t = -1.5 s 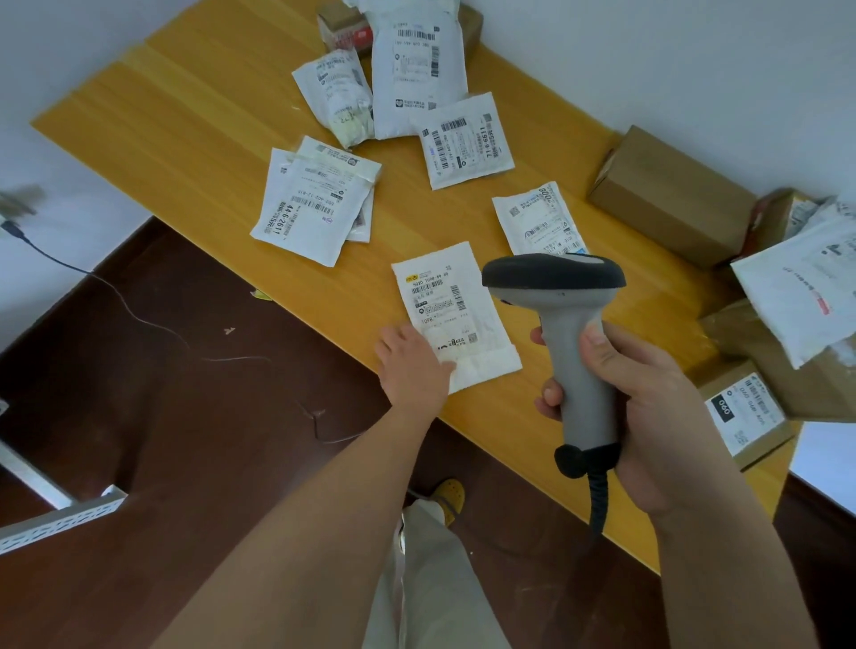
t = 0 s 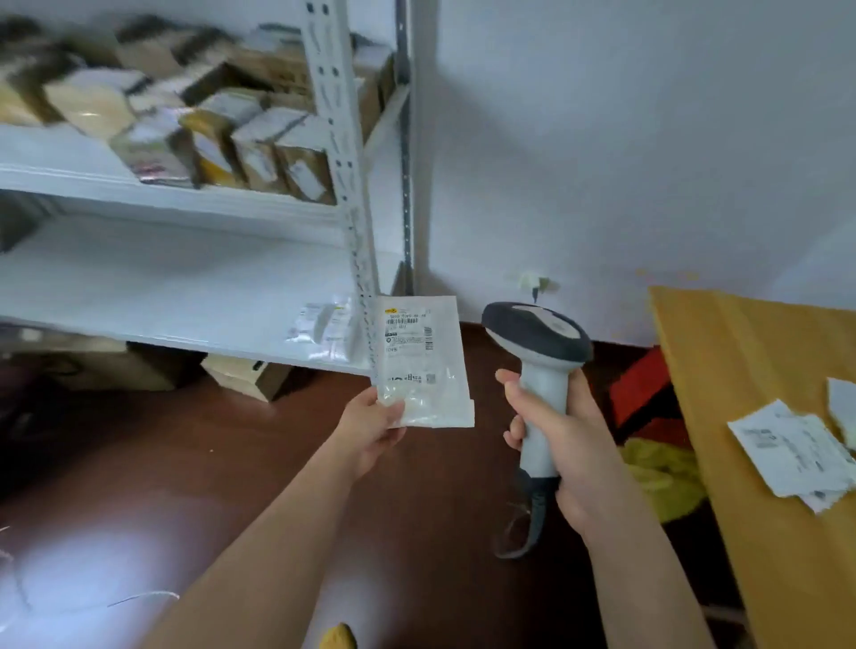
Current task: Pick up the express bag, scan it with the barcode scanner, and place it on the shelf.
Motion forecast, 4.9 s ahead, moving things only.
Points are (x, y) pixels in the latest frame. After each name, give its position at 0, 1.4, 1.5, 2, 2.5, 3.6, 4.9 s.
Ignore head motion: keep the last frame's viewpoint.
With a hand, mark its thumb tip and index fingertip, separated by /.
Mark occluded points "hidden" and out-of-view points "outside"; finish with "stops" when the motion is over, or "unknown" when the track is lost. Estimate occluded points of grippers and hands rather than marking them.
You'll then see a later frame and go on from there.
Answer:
gray handheld barcode scanner: (540, 381) (172, 278) (203, 287) (261, 306) (217, 281) outside outside
white express bag with yellow logo: (421, 361) (154, 288) (187, 292) (242, 299) (242, 299) hidden hidden
white express bag with yellowish tape: (798, 454) (798, 454) (798, 454) (798, 454) (798, 454) (798, 454) outside
left hand: (406, 406)/(408, 390) (147, 318)/(150, 303) (180, 318)/(183, 305) (246, 333)/(244, 318) (216, 302)/(234, 300) (771, 584)/(768, 566) (826, 594)/outside
right hand: (503, 379)/(521, 352) (153, 283)/(168, 276) (185, 293)/(199, 287) (248, 310)/(257, 304) (197, 282)/(220, 276) outside outside

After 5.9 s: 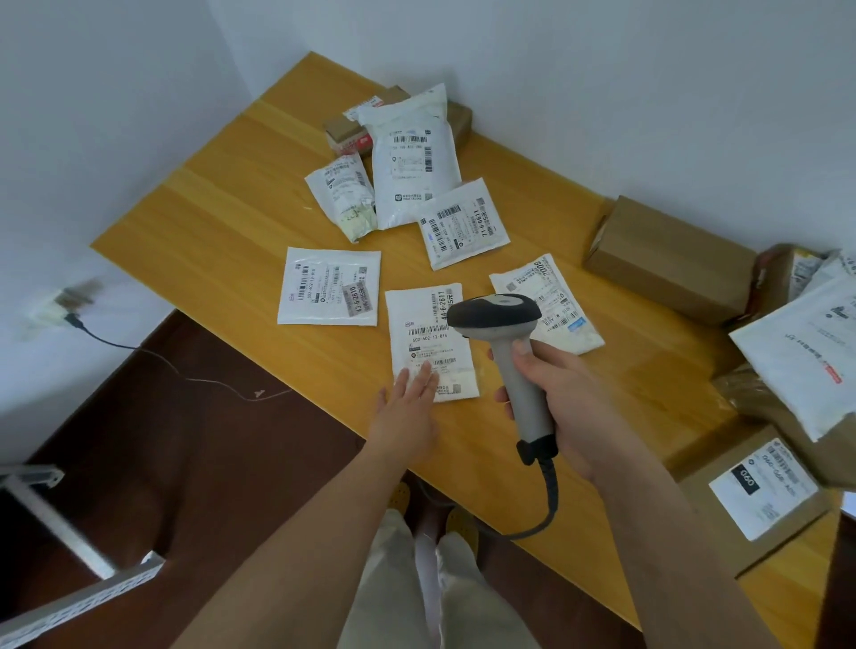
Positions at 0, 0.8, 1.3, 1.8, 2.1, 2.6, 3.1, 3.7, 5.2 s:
gray handheld barcode scanner: (512, 361) (532, 373) (559, 374) (586, 384) (578, 412) (240, 639) outside outside outside
white express bag with yellowish tape: (431, 343) (429, 344) (437, 344) (443, 351) (438, 374) (163, 590) outside outside hidden
left hand: (431, 414)/(432, 366) (430, 385)/(401, 379) (435, 384)/(419, 374) (436, 382)/(416, 370) (426, 396)/(409, 382) (226, 539)/(221, 521) outside outside outside
right hand: (505, 341)/(488, 345) (523, 346)/(506, 354) (548, 346)/(527, 356) (574, 354)/(545, 368) (564, 377)/(534, 390) (187, 645)/(192, 617) outside outside outside

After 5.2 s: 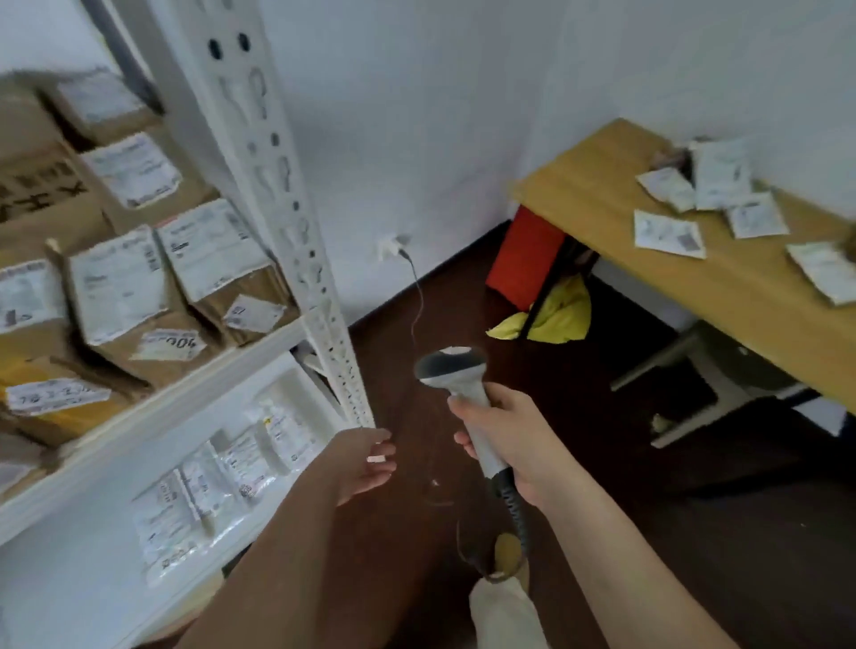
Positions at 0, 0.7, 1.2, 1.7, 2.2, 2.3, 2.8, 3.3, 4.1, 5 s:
gray handheld barcode scanner: (467, 401) outside outside (792, 180) (786, 164) (791, 162) (817, 145) (828, 143) (785, 198) (477, 585)
white express bag with pinkish sticker: (669, 234) (669, 234) (669, 234) (669, 242) (669, 234) (668, 235) (669, 234) (669, 232) (628, 273) outside
left hand: (388, 439)/(392, 442) (696, 279)/(689, 283) (685, 243)/(669, 241) (660, 245)/(657, 235) (672, 251)/(670, 238) (674, 258)/(670, 247) (669, 257)/(670, 248) (678, 245)/(641, 239) (622, 299)/(623, 291) outside
right hand: (447, 402)/(447, 400) outside (854, 177)/(841, 185) (785, 169)/(772, 178) (778, 152)/(765, 164) (782, 150)/(770, 163) (806, 136)/(798, 146) (821, 132)/(806, 146) (774, 184)/(757, 198) (465, 620)/(456, 612)

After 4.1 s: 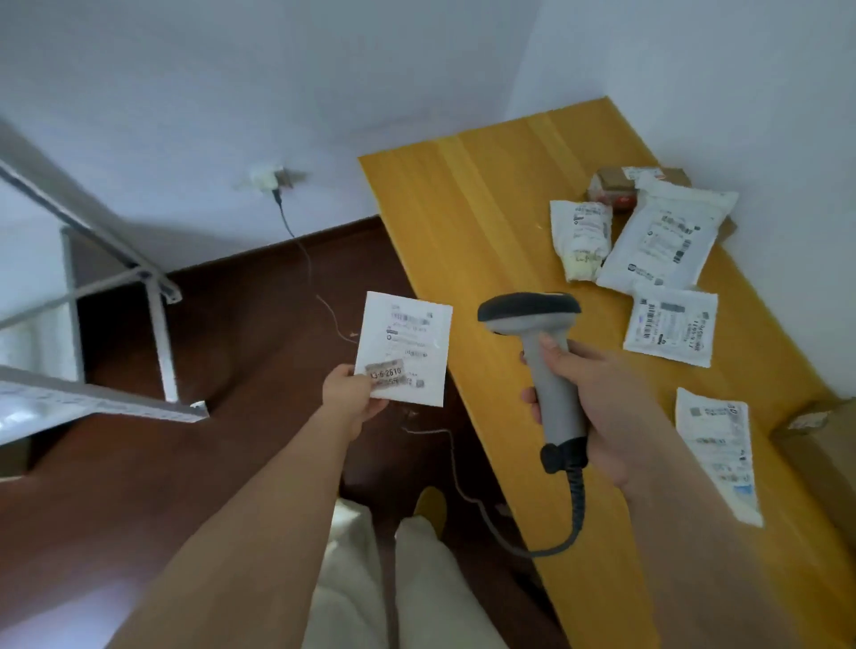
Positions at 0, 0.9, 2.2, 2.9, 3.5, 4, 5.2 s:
gray handheld barcode scanner: (546, 364) outside outside outside outside outside outside
white express bag with pinkish sticker: (404, 348) outside outside outside outside hidden hidden
left hand: (370, 382)/(370, 375) outside outside outside outside (53, 582)/(77, 579) (607, 413)/(605, 416)
right hand: (531, 333)/(518, 339) outside outside outside outside outside outside

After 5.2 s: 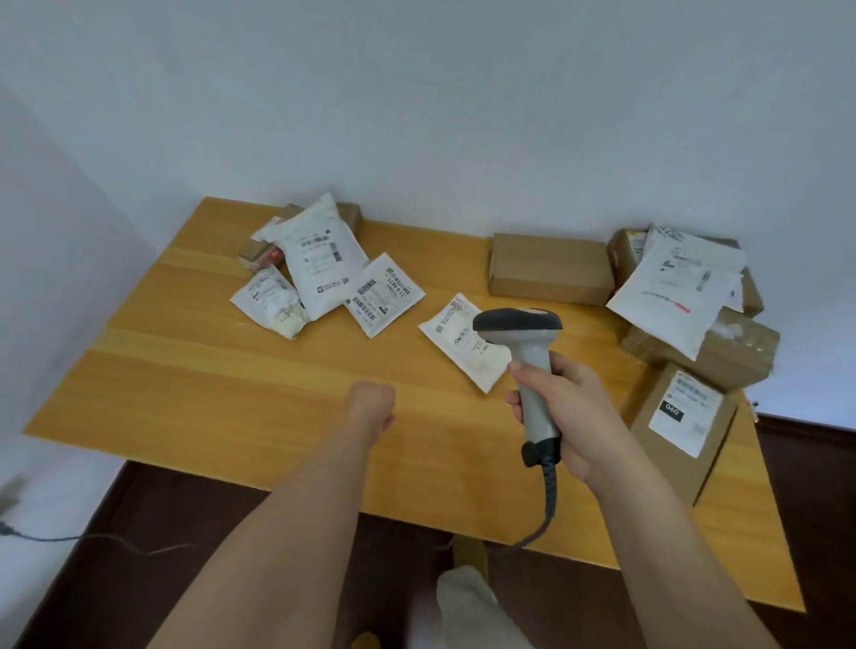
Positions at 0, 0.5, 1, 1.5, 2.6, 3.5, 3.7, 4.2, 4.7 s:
gray handheld barcode scanner: (528, 368) (503, 314) (466, 322) (399, 343) (369, 346) (369, 342) (373, 340) (376, 338) (370, 357)
small square white express bag: (383, 294) (386, 288) (375, 350) (335, 380) (325, 387) (322, 387) (321, 388) (318, 393) (312, 409)
left hand: (385, 395)/(388, 398) (381, 340)/(371, 299) (367, 388)/(367, 359) (356, 422)/(349, 389) (347, 410)/(329, 383) (339, 416)/(321, 394) (339, 418)/(322, 395) (343, 428)/(297, 408) (327, 430)/(317, 431)
right hand: (507, 360)/(508, 354) (488, 310)/(486, 309) (449, 317)/(449, 318) (380, 342)/(381, 344) (348, 339)/(349, 347) (351, 332)/(350, 348) (355, 330)/(354, 349) (358, 328)/(358, 345) (343, 341)/(341, 358)

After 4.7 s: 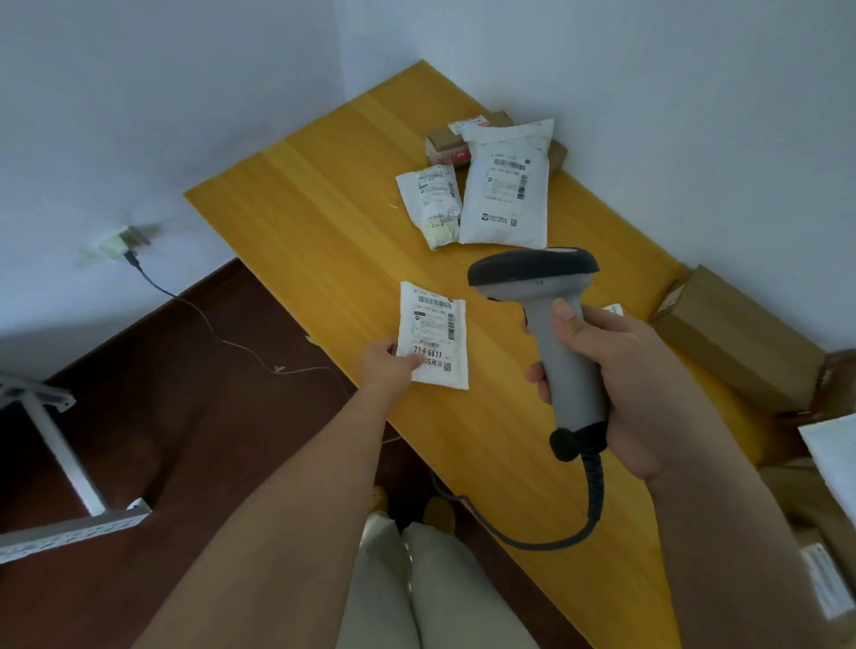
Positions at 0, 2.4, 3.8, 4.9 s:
gray handheld barcode scanner: (558, 337) outside hidden outside
small square white express bag: (433, 336) outside hidden hidden
left hand: (420, 356)/(411, 350) outside outside (516, 440)/(517, 433)
right hand: (542, 303)/(520, 316) outside unknown

